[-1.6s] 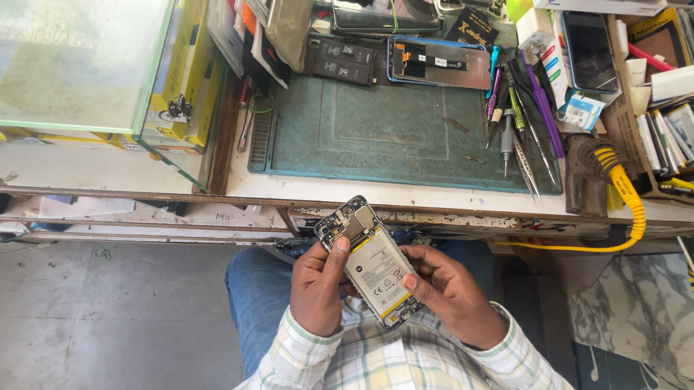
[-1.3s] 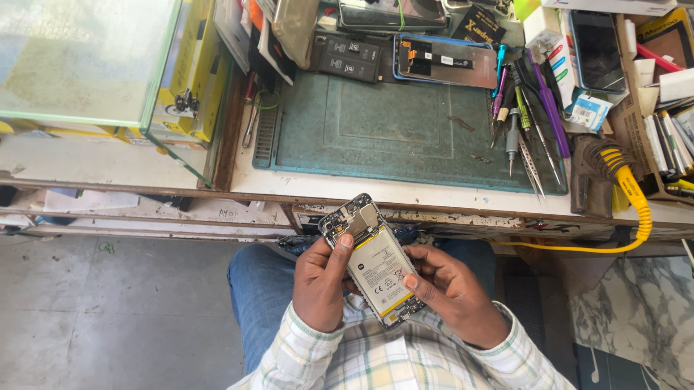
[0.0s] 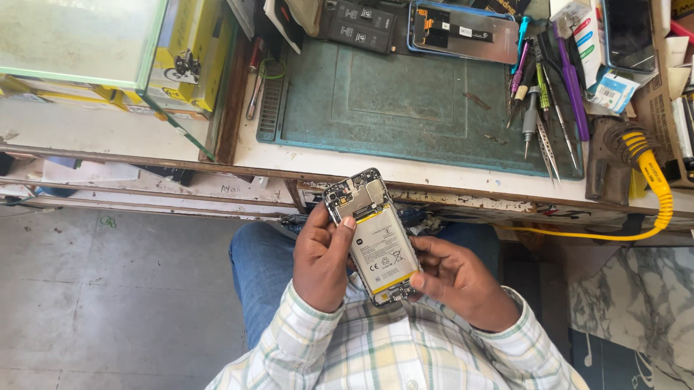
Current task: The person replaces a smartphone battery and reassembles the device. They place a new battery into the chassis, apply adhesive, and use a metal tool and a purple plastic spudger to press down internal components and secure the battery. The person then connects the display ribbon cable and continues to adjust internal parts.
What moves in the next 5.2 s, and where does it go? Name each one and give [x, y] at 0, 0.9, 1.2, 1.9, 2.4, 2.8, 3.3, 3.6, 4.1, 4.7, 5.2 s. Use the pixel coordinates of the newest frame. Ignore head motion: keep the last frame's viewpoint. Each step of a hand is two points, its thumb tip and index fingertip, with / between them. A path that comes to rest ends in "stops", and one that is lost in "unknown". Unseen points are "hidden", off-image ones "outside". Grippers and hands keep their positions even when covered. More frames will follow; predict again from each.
open smartphone chassis with battery: [374, 237] [367, 233] [362, 227] [363, 222] [361, 221] [362, 222] [371, 230] [380, 240] [394, 262] stops
left hand: [348, 220]/[355, 203] [339, 219]/[345, 206] [334, 214]/[339, 195] [333, 214]/[336, 197] [330, 217]/[335, 200] [333, 219]/[336, 201] [342, 221]/[346, 202] [354, 224]/[358, 205] [376, 239]/[382, 214] [377, 240]/[384, 217] [381, 244]/[387, 220]
right hand: [415, 279]/[399, 250] [402, 288]/[401, 234] [404, 281]/[413, 228] [415, 268]/[421, 256] [405, 276]/[426, 242] [416, 265]/[429, 247] [422, 268]/[418, 251] [436, 257]/[416, 247] [426, 235]/[414, 237] [426, 243]/[416, 240] [426, 238]/[418, 244]

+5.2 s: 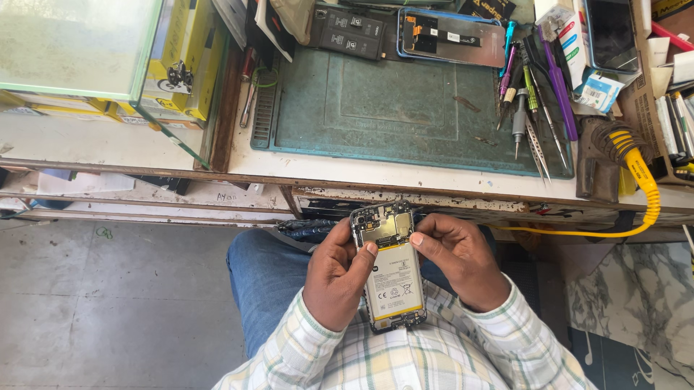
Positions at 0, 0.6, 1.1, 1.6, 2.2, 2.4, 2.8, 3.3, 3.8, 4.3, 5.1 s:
open smartphone chassis with battery: [388, 265] [390, 269] [390, 270] [389, 271] [380, 263] [379, 261] [373, 254] [376, 256] [389, 230] [385, 234] [327, 254]
left hand: [373, 246]/[379, 222] [375, 248]/[384, 224] [375, 250]/[383, 225] [373, 249]/[382, 225] [362, 239]/[369, 217] [359, 237]/[367, 216] [352, 232]/[358, 211] [360, 230]/[352, 196] [425, 271]/[380, 187] [404, 269]/[381, 190] [336, 299]/[315, 201]
right hand: [417, 240]/[410, 246] [425, 242]/[416, 251] [422, 245]/[419, 255] [423, 265]/[421, 263] [419, 290]/[416, 287] [419, 295]/[413, 289] [414, 296]/[407, 282] [411, 307]/[407, 285] [403, 296]/[405, 273] [394, 295]/[389, 284] [475, 65]/[484, 7]

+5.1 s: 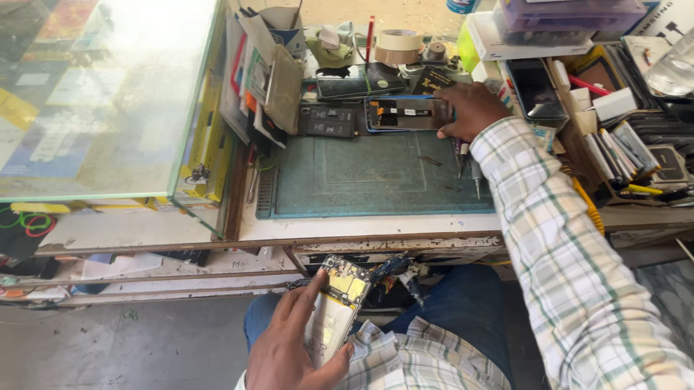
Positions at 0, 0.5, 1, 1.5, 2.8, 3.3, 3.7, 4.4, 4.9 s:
open smartphone chassis with battery: [331, 312] [316, 314] [305, 310] [301, 290] [414, 166] [431, 105] [419, 100] stops
phone display panel with ribbon cable: [411, 114] [406, 110] [417, 135] [392, 148] [455, 205] [414, 183] [421, 174] [407, 178] [413, 179]
left hand: [342, 354]/[317, 266] [324, 357]/[292, 270] [313, 354]/[288, 261] [313, 337]/[306, 255] [403, 217]/[437, 112] [416, 147]/[452, 69] [406, 136]/[450, 63] [418, 144]/[455, 68] [414, 141]/[444, 71]
right hand: [439, 138]/[436, 97] [431, 134]/[431, 86] [424, 145]/[442, 69] [389, 182]/[396, 101] [457, 255]/[448, 167] [417, 223]/[425, 146] [428, 217]/[428, 137] [418, 220]/[413, 141] [425, 223]/[419, 143]

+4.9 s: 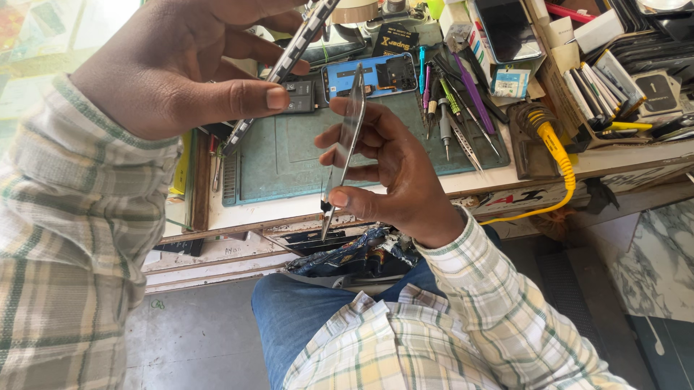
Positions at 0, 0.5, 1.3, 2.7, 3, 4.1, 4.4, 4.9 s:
open smartphone chassis with battery: [287, 60] [300, 66] [313, 74] [315, 82] [318, 85] [323, 92] stops
phone display panel with ribbon cable: [344, 148] [337, 150] [327, 154] [338, 148] [346, 141] [364, 131] [365, 130] [370, 125]
left hand: [284, 112]/[312, 13] [302, 118]/[335, 6] [312, 130]/[343, 6] [307, 133]/[343, 24] [310, 135]/[348, 25] [311, 148]/[349, 35] stops
right hand: [335, 203]/[338, 106] [328, 202]/[332, 106] [319, 204]/[323, 115] [332, 191]/[331, 103] [339, 185]/[340, 93] [354, 170]/[358, 83] [356, 169]/[361, 83] [360, 166]/[365, 82]

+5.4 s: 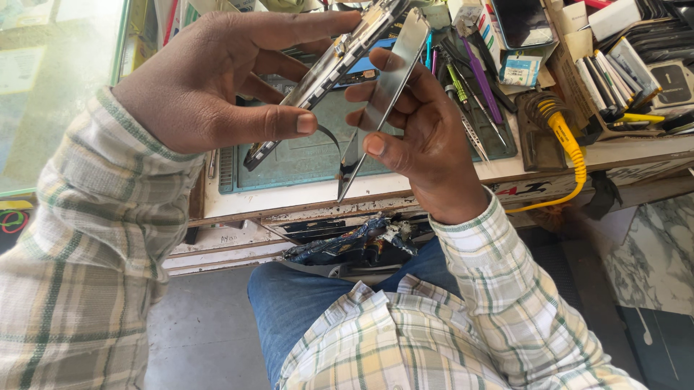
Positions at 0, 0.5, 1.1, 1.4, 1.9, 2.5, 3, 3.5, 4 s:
open smartphone chassis with battery: [327, 74] [318, 71] [290, 66] [286, 71] [283, 74] [284, 75] [294, 78] [299, 83] [304, 87]
phone display panel with ribbon cable: [383, 102] [360, 127] [353, 144] [349, 141] [338, 141] [331, 143] [321, 152] [329, 162] [326, 165]
left hand: [315, 134]/[355, 18] [312, 123]/[352, 6] [285, 107]/[298, 6] [289, 112]/[303, 11] [281, 114]/[291, 8] [284, 117]/[299, 20] [289, 127]/[310, 20] [296, 132]/[324, 21] [295, 137]/[324, 22]
right hand: [371, 149]/[378, 58] [346, 183]/[353, 83] [338, 204]/[343, 100] [337, 198]/[341, 98] [327, 196]/[333, 97] [321, 196]/[322, 100] [313, 208]/[314, 112] [318, 231]/[320, 118] [311, 226]/[324, 125]

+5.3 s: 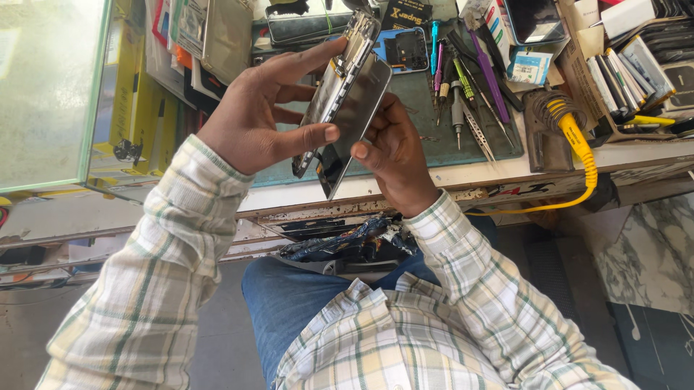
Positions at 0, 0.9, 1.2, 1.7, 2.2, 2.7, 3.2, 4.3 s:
open smartphone chassis with battery: [335, 95] [343, 121] [344, 126] [365, 118] [381, 116] [370, 127] [372, 125] [352, 115]
phone display panel with ribbon cable: [352, 125] [347, 142] [348, 145] [371, 142] [384, 146] [376, 156] [376, 154] [365, 122]
left hand: [338, 142]/[341, 41] [341, 165]/[346, 73] [343, 163]/[349, 80] [278, 131]/[272, 58] [350, 197]/[322, 129] [300, 148]/[305, 140] [290, 139]/[286, 115] [346, 152]/[331, 113]
right hand: [355, 149]/[360, 93] [355, 136]/[353, 99] [355, 136]/[349, 112] [384, 121]/[368, 96] [396, 130]/[384, 84] [394, 134]/[381, 92] [389, 133]/[380, 90] [361, 137]/[371, 101]

